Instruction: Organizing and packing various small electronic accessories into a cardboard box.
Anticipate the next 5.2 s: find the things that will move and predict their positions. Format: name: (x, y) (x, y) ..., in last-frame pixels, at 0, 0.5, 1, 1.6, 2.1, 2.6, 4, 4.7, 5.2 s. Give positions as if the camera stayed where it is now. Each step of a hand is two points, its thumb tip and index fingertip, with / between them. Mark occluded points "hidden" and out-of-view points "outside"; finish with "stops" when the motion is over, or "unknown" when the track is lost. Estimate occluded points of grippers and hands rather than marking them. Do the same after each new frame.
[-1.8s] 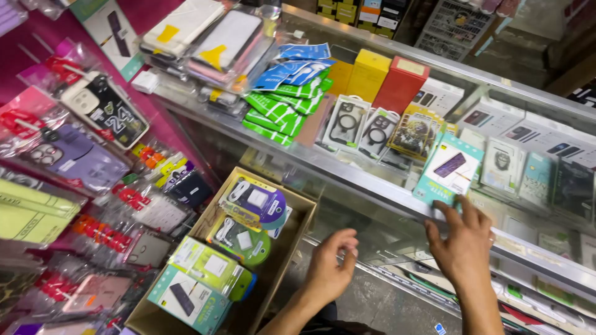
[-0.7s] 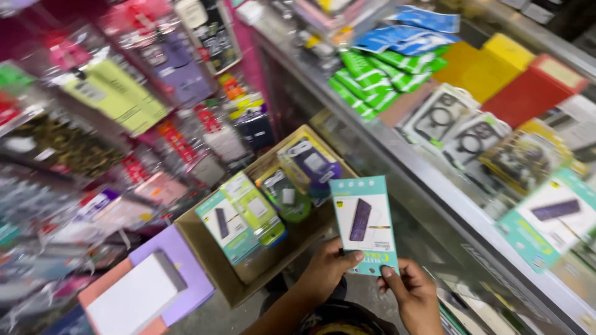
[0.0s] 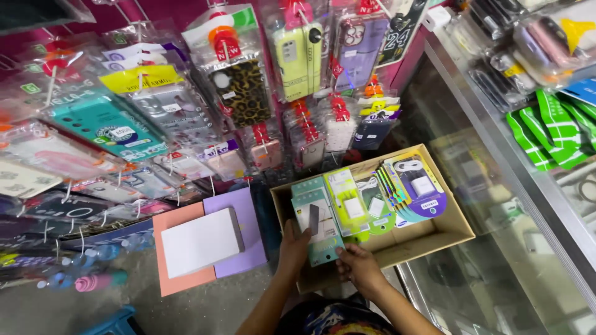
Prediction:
teal screen protector pack: (318, 228) (319, 214) (314, 214) (306, 200) (306, 200) (306, 200) (306, 200) hidden hidden
teal screen protector pack: outside outside outside outside outside (579, 309) (316, 223) (315, 210) (312, 206)
left hand: (308, 229)/(288, 221) (318, 220)/(299, 208) (317, 218)/(303, 205) (378, 225)/(359, 186) (445, 298)/(452, 269) (530, 309)/(536, 310) (308, 212)/(292, 206) (314, 208)/(293, 197) (315, 213)/(293, 196)
right hand: (338, 249)/(338, 250) (336, 251)/(335, 243) (329, 254)/(327, 246) (470, 291)/(476, 278) outside outside (326, 247)/(324, 241) (325, 249)/(322, 237) (329, 242)/(329, 233)

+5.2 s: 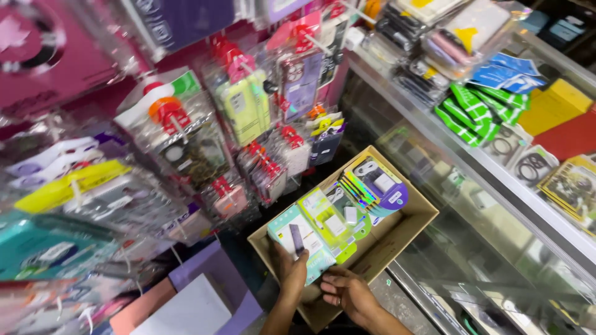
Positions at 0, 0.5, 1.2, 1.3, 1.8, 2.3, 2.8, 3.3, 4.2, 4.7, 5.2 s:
left hand: (306, 250)/(277, 240) (307, 253)/(277, 241) (338, 254)/(309, 221) (372, 255)/(352, 217) (566, 318)/(582, 297) outside outside outside outside outside outside
right hand: (332, 277)/(328, 265) (335, 281)/(329, 276) (359, 289)/(357, 279) (382, 297)/(381, 286) outside outside outside outside outside outside (591, 286)/outside

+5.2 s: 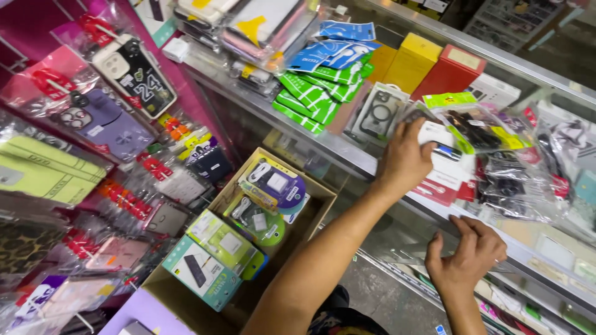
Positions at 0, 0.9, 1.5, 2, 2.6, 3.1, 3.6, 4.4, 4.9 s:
white and red flash drive pack: (440, 162) (409, 162) (304, 244) (252, 215) (246, 210) (243, 212) (238, 209) stops
white and red flash drive pack: (465, 177) (465, 177) (465, 177) (465, 177) (465, 177) (465, 177) (465, 177) (445, 164) (317, 188)
left hand: (437, 147)/(426, 117) (386, 138)/(379, 139) (290, 246)/(285, 237) (204, 233)/(196, 223) (204, 249)/(199, 239) (229, 256)/(224, 247) (253, 220)/(250, 211) (416, 177)/(416, 166) (300, 214)/(297, 206)
right hand: (441, 234)/(456, 220) (444, 242)/(457, 230) (322, 263)/(315, 253) (268, 227)/(265, 225) (257, 226)/(257, 220) (261, 227)/(266, 219) (302, 228)/(299, 221) (431, 212)/(448, 194) (335, 222)/(331, 216)

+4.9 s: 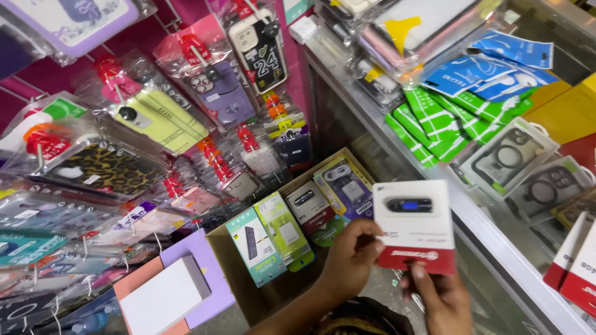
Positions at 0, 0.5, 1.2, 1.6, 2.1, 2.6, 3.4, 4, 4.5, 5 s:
white and red flash drive pack: (413, 226) (321, 208) (311, 202) (309, 202) (306, 203) stops
white and red flash drive pack: (585, 274) (585, 274) (585, 274) (585, 274) (585, 274) (585, 274) (585, 274) (574, 274) (435, 268) (333, 230)
left hand: (384, 247)/(383, 237) (287, 199)/(283, 188) (281, 221)/(277, 212) (284, 226)/(281, 217) (280, 232)/(278, 223) (277, 237)/(274, 229) (442, 285)/(445, 270) (418, 295)/(418, 282) (428, 271)/(440, 259) (330, 241)/(329, 224)
right hand: (418, 269)/(414, 259) (328, 223)/(328, 217) (322, 214)/(321, 211) (322, 217)/(325, 215) (321, 218)/(323, 215) (321, 225)/(321, 222) (543, 309)/(568, 306) (519, 301)/(546, 295) (438, 309)/(444, 305) (349, 250)/(346, 241)

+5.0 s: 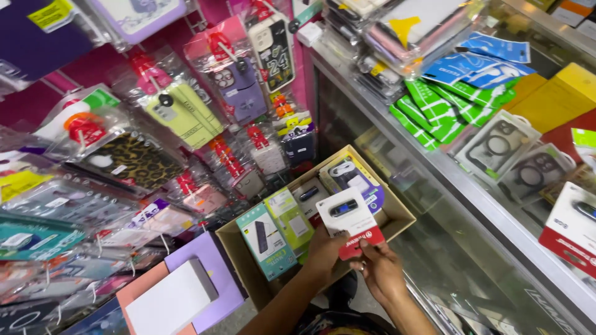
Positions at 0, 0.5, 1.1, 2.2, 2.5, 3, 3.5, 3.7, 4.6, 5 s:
white and red flash drive pack: (350, 221) (326, 209) (321, 203) (314, 202) (314, 202) (314, 202) (314, 202) (314, 202) hidden hidden
white and red flash drive pack: (574, 228) (574, 228) (574, 228) (574, 228) (556, 235) (523, 248) (404, 234) (360, 226) (326, 192) (323, 190)
left hand: (347, 233)/(344, 218) (299, 193)/(297, 183) (309, 185)/(309, 178) (527, 215)/(537, 199) (566, 228)/(588, 201) (520, 244)/(517, 217) (377, 221)/(378, 202) (340, 216)/(340, 204) (329, 223)/(320, 201) (330, 215)/(321, 201)
right hand: (365, 242)/(361, 234) (337, 220)/(334, 214) (328, 214)/(329, 210) (534, 267)/(567, 258) (522, 268)/(559, 262) (520, 290)/(544, 288) (414, 266)/(418, 259) (367, 246)/(365, 243) (332, 216)/(329, 208) (331, 222)/(333, 211)

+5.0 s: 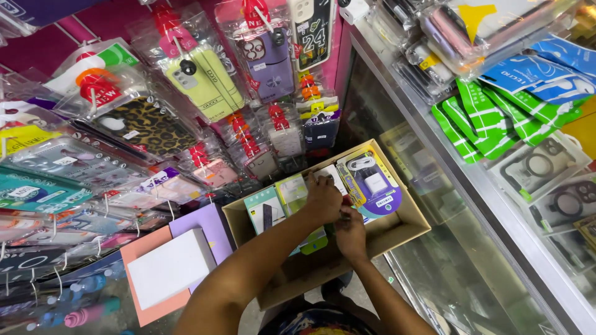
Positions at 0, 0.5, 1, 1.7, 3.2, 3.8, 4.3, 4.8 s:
white and red flash drive pack: (333, 183) (328, 183) (325, 183) (319, 189) stops
bagged black cable with pink tab: hidden hidden hidden hidden outside outside outside (361, 230)
left hand: (337, 213)/(330, 196) (333, 212)/(325, 192) (334, 207)/(326, 191) (346, 245)/(346, 227) (422, 329)/(424, 309) (417, 322)/(417, 297) (453, 288)/(458, 267) (356, 253)/(362, 245)
right hand: (337, 219)/(340, 208) (333, 223)/(337, 213) (332, 228)/(332, 219) (358, 256)/(357, 247) outside outside outside (372, 249)/(371, 220)

